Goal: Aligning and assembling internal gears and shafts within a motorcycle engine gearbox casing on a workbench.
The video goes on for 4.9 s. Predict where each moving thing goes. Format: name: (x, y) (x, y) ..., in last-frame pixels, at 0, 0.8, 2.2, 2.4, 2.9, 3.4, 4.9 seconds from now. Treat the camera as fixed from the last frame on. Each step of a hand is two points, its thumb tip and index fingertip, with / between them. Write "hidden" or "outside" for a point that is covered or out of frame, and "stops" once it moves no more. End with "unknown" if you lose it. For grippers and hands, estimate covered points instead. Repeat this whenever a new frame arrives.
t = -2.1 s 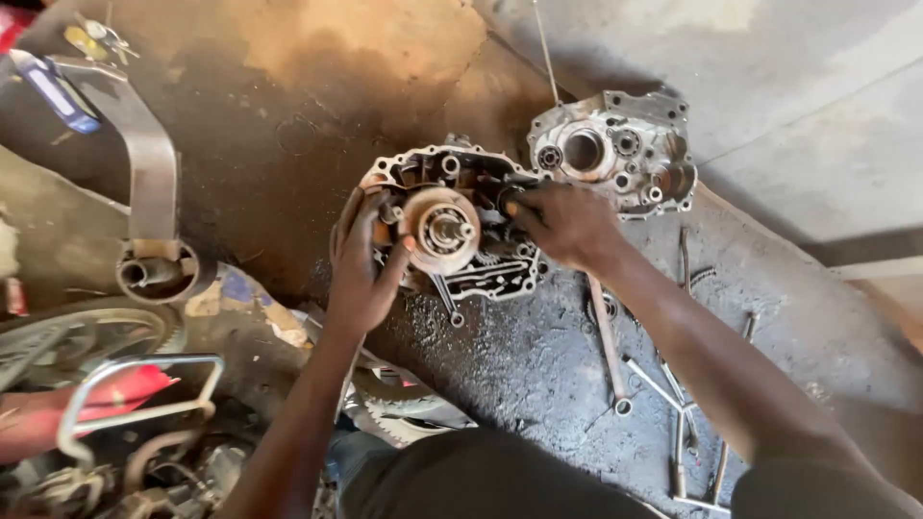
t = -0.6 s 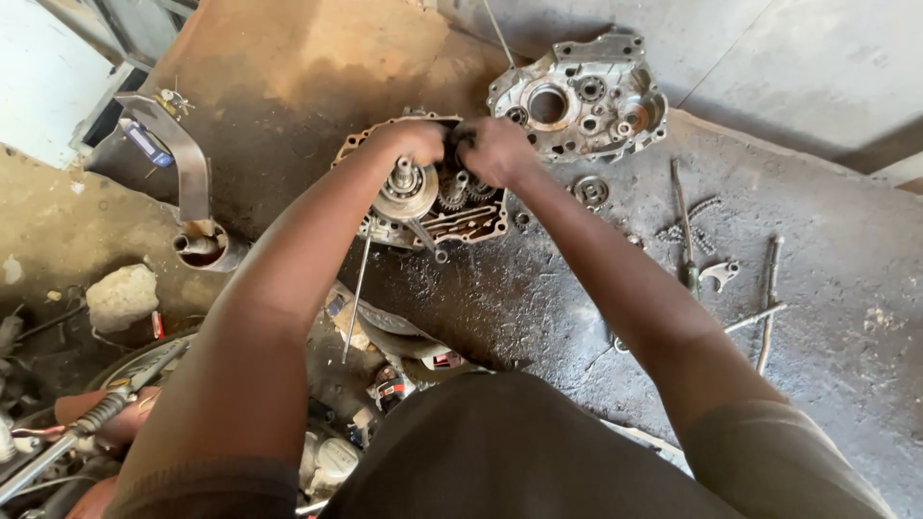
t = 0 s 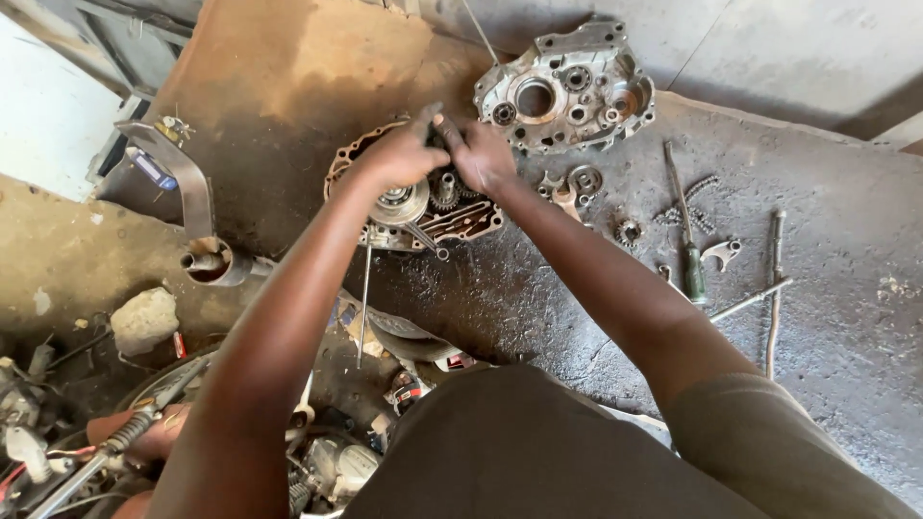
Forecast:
steel shaft with coil spring: (438, 140) (459, 148) (458, 138) (461, 140) (465, 112) (476, 120) (482, 131)
left hand: (455, 173)/(439, 117) (466, 172)/(458, 160) (463, 159)/(455, 152) (462, 164)/(454, 154) (473, 97)/(463, 92) (467, 91)/(467, 64) (495, 138)/(491, 127)
right hand: (438, 127)/(443, 154) (470, 143)/(460, 131) (536, 157)/(544, 168) (517, 150)/(527, 156) (472, 127)/(470, 108) (470, 120)/(473, 113) (500, 120)/(492, 97)

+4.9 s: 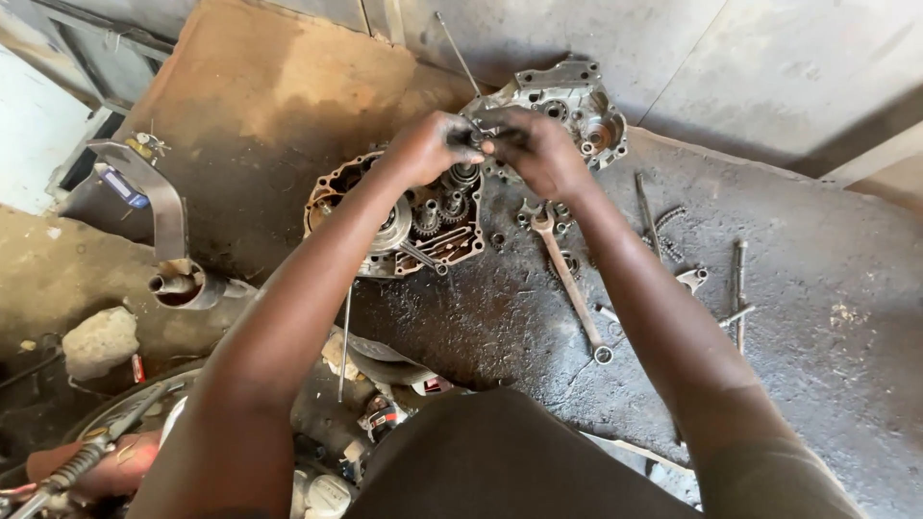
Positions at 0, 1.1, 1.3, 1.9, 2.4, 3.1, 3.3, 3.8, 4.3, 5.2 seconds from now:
large rusty combination wrench: (570, 285) (523, 132) (486, 139) (512, 139) (561, 302) stops
steel shaft with coil spring: (467, 159) (469, 155) (467, 154) (467, 151) (458, 159) (458, 168) (457, 166) (455, 168) (452, 171) (460, 166)
left hand: (479, 165)/(475, 154) (477, 183)/(469, 169) (475, 184)/(468, 170) (474, 182)/(467, 163) (401, 184)/(393, 175) (385, 186)/(384, 176) (385, 185)/(384, 176) (389, 188)/(384, 178) (387, 187)/(382, 178) (407, 187)/(381, 142)
right hand: (485, 150)/(477, 128) (535, 178)/(539, 157) (499, 180)/(492, 145) (528, 172)/(519, 147) (566, 259)/(566, 249) (475, 161)/(484, 159) (471, 162)/(477, 161) (462, 164)/(479, 165) (476, 156)/(465, 153) (487, 172)/(467, 158)

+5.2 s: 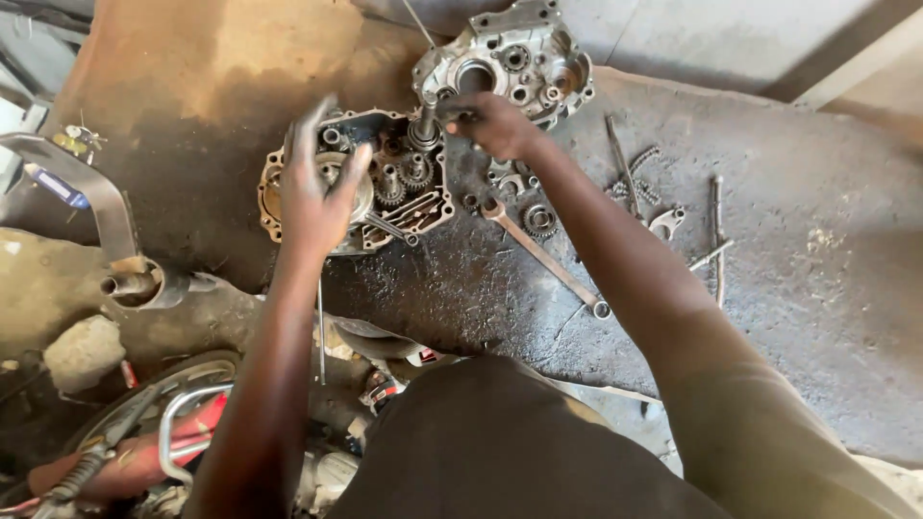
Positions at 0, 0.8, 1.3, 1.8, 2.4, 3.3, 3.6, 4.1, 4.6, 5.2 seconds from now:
left hand: (366, 148)/(331, 100) (411, 136)/(412, 122) (386, 110)/(386, 113) (392, 135)/(402, 122) (404, 132)/(414, 139) (354, 177)/(320, 139) (352, 175)/(336, 143) stops
right hand: (455, 126)/(432, 113) (441, 136)/(434, 123) (426, 126)/(432, 129) (427, 126)/(437, 129) (440, 123)/(437, 120) (455, 120)/(445, 123) (455, 116)/(442, 117) (459, 114)/(456, 122) (455, 114)/(451, 116) (424, 116)/(418, 68)

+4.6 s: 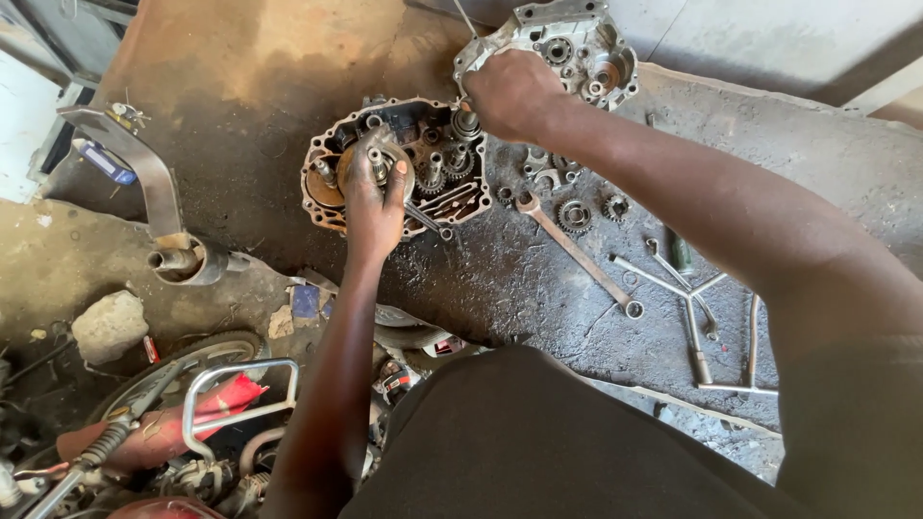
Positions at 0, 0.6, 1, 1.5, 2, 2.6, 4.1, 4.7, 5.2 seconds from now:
steel shaft with coil spring: (466, 118) (477, 103) stops
left hand: (399, 159)/(384, 130) (404, 160)/(385, 128) (383, 156)/(367, 121) (369, 144)/(393, 138) (367, 143)/(387, 137) (367, 142)/(393, 139) (374, 148)/(379, 142) (373, 144)/(390, 138) (419, 172)/(367, 132)
right hand: (500, 101)/(494, 104) (470, 102)/(466, 53) (632, 225)/(634, 214) (592, 191)/(599, 178) (522, 171)/(517, 155) (509, 197)/(497, 172) (590, 211)/(587, 185) (577, 229)/(567, 197) (578, 213)/(572, 187)

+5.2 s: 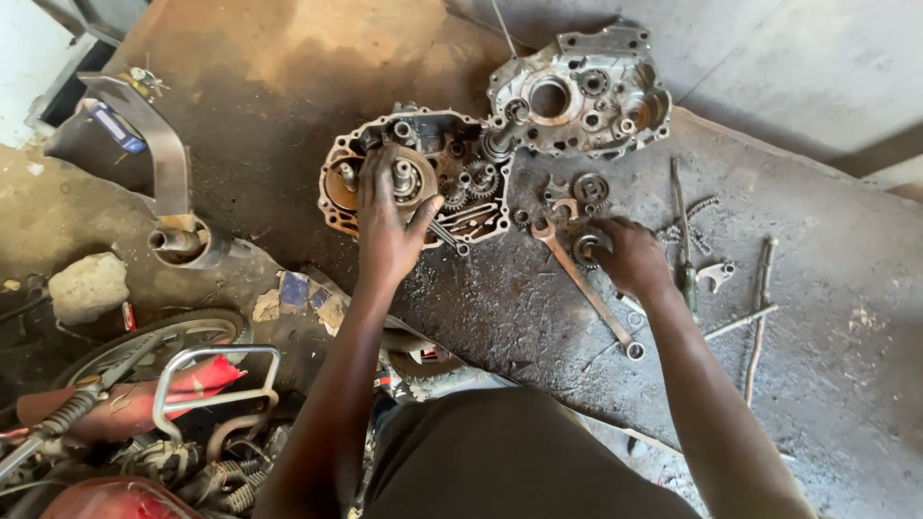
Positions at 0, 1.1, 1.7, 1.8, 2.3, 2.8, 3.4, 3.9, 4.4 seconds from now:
crankcase half with crankshaft and gears: (415, 180) (415, 180) (423, 182) (424, 182) (429, 184) (430, 186) (422, 176) (394, 166) (425, 179)
left hand: (441, 195)/(395, 148) (429, 201)/(403, 151) (416, 215)/(384, 172) (410, 227)/(378, 188) (409, 237)/(375, 195) (412, 235)/(374, 191) (405, 225)/(331, 192) (381, 221)/(293, 201) (432, 231)/(366, 193)
right hand: (588, 250)/(585, 223) (577, 245)/(578, 220) (634, 230)/(642, 210) (655, 230)/(664, 215) (664, 251)/(669, 227) (536, 205)/(532, 197) (476, 166)/(478, 168) (426, 171)/(446, 134) (494, 193)/(493, 183)

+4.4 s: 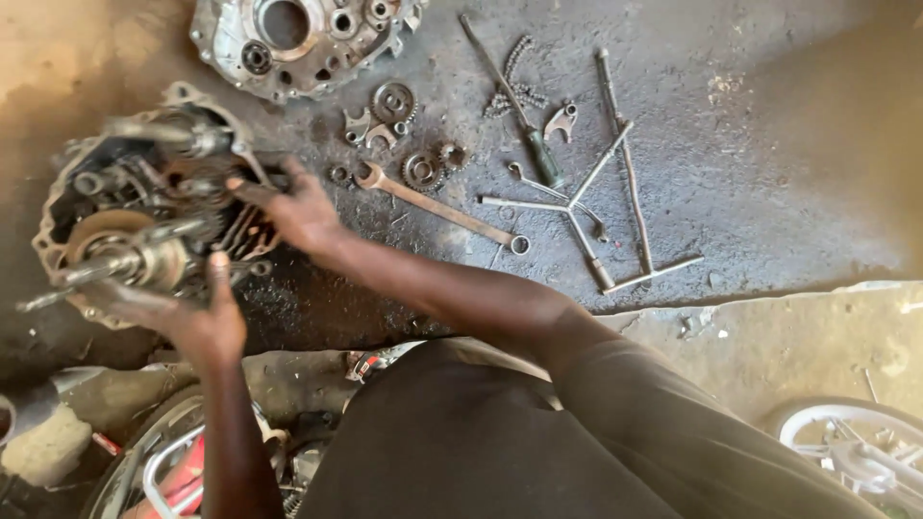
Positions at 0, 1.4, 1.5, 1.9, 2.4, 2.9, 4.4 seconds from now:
crankcase half with crankshaft and gears: (159, 209) (170, 200) stops
empty silver crankcase half: (309, 32) (309, 32) (309, 32) outside outside outside outside
left hand: (219, 255)/(86, 271) (67, 232)/(1, 212) (70, 226)/outside (30, 257)/outside outside outside (356, 101)/(343, 72)
right hand: (235, 185)/(252, 163) (372, 60)/(296, 17) (343, 98)/(279, 28) (317, 97)/(266, 38) (270, 56)/(227, 0) (284, 90)/(226, 26) (289, 70)/(261, 23)

